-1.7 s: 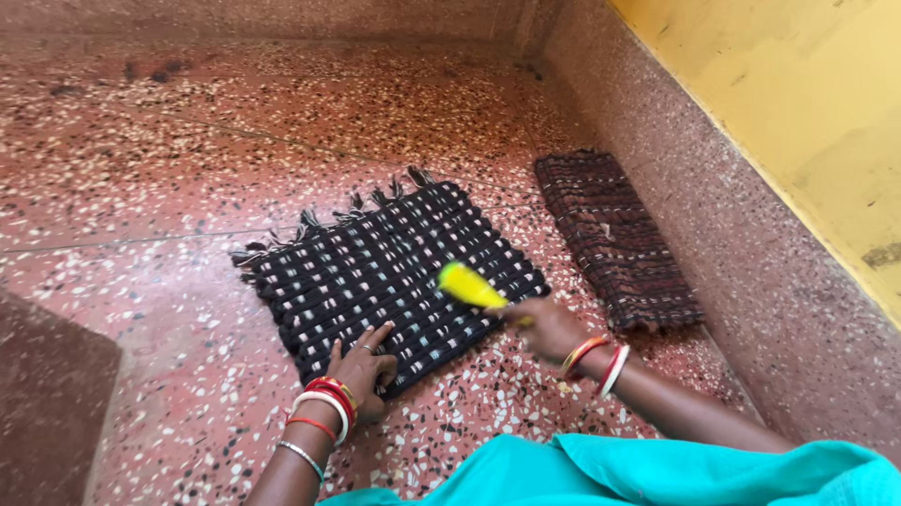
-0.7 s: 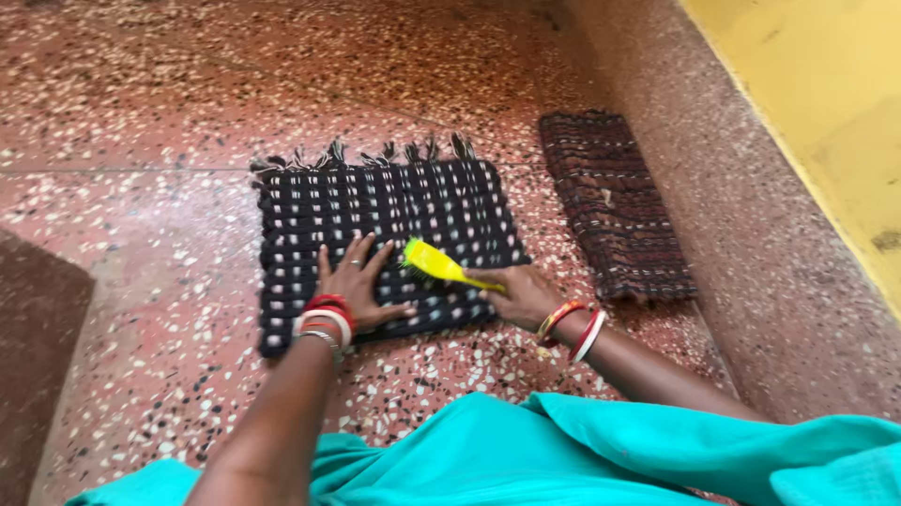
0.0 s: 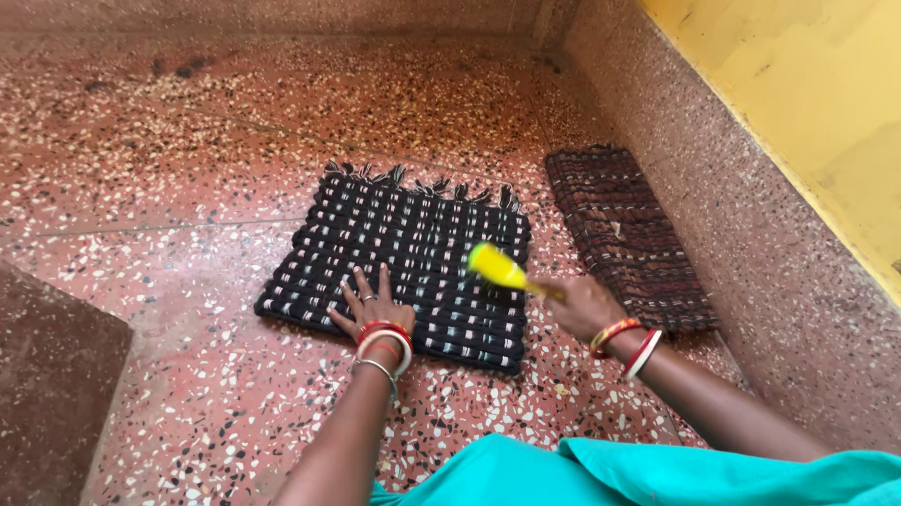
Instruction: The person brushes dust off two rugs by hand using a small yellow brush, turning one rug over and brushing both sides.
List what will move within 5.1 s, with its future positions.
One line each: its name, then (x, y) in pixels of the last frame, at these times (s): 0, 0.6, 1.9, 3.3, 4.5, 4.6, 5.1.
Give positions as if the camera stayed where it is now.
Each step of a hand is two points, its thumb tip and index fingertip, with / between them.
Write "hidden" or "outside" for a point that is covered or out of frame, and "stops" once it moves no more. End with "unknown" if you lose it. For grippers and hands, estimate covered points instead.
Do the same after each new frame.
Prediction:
black checked woven rug: (401, 267) (411, 271) (434, 298) stops
small yellow brush: (524, 281) (480, 351) (501, 344) (583, 260) outside (506, 21) outside
left hand: (402, 310)/(378, 259) (389, 308)/(383, 250) (399, 328)/(419, 277) (391, 355)/(342, 273) (374, 357)/(380, 284) (382, 309)/(374, 234) (396, 295)/(342, 231)
right hand: (550, 299)/(533, 289) (509, 366)/(487, 355) (524, 359)/(507, 344) (584, 284)/(568, 278) (459, 77)/(459, 31) (482, 60)/(477, 43) (494, 4)/outside

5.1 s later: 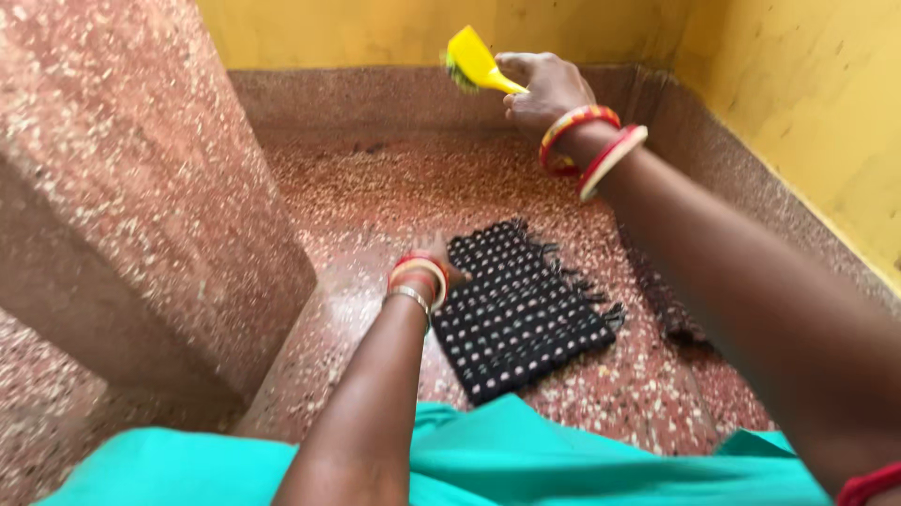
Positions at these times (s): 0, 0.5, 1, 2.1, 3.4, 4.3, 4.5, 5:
black checked woven rug: (518, 309) (457, 309) (464, 267) (436, 193) (436, 200) (431, 190) stops
small yellow brush: (507, 84) (468, 187) (477, 240) (485, 187) (481, 194) (510, 262) (477, 191) (480, 201)
left hand: (466, 279)/(435, 237) (442, 307)/(398, 290) (443, 198)/(437, 191) (435, 144)/(419, 136) (441, 145)/(425, 136) (433, 138)/(413, 127) (434, 142)/(418, 133) (428, 145)/(413, 136)
right hand: (513, 88)/(500, 45) (468, 178)/(463, 156) (482, 243)/(471, 219) (490, 200)/(485, 180) (485, 204)/(479, 188) (510, 257)/(506, 247) (484, 210)/(475, 191) (482, 211)/(475, 191)

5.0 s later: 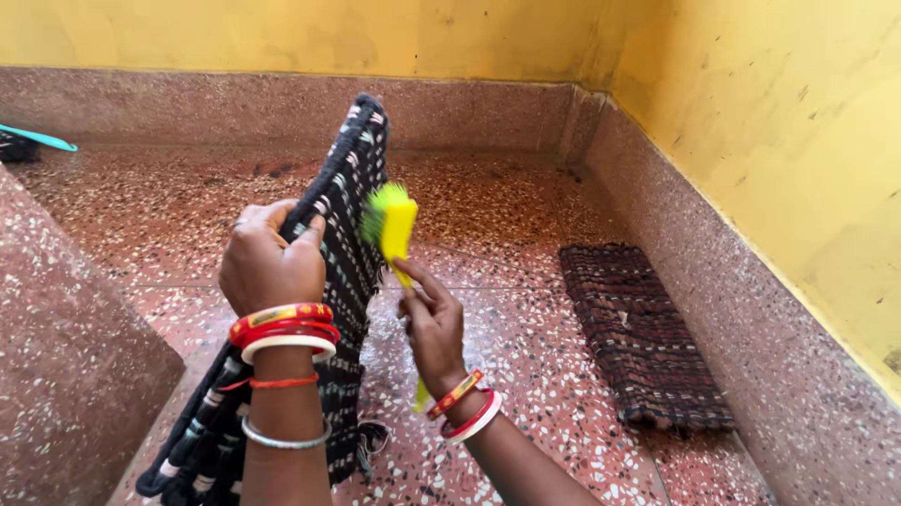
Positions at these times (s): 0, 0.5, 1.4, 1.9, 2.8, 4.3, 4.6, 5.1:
black checked woven rug: (317, 302) (333, 289) (332, 307) (334, 314) (326, 303) (339, 283) (367, 297) (380, 384)
small yellow brush: (404, 281) (452, 297) (424, 297) (401, 291) (426, 303) (440, 350) (483, 306) (423, 378)
left hand: (320, 222)/(297, 208) (317, 209)/(296, 198) (336, 216)/(319, 202) (333, 227)/(311, 211) (323, 220)/(299, 208) (338, 197)/(317, 186) (331, 201)/(310, 191) (339, 393)/(313, 385)
right hand: (407, 295)/(398, 267) (455, 300)/(449, 281) (426, 302)/(417, 281) (409, 311)/(398, 282) (429, 314)/(423, 287) (441, 347)/(435, 331) (486, 313)/(481, 291) (410, 379)/(402, 346)

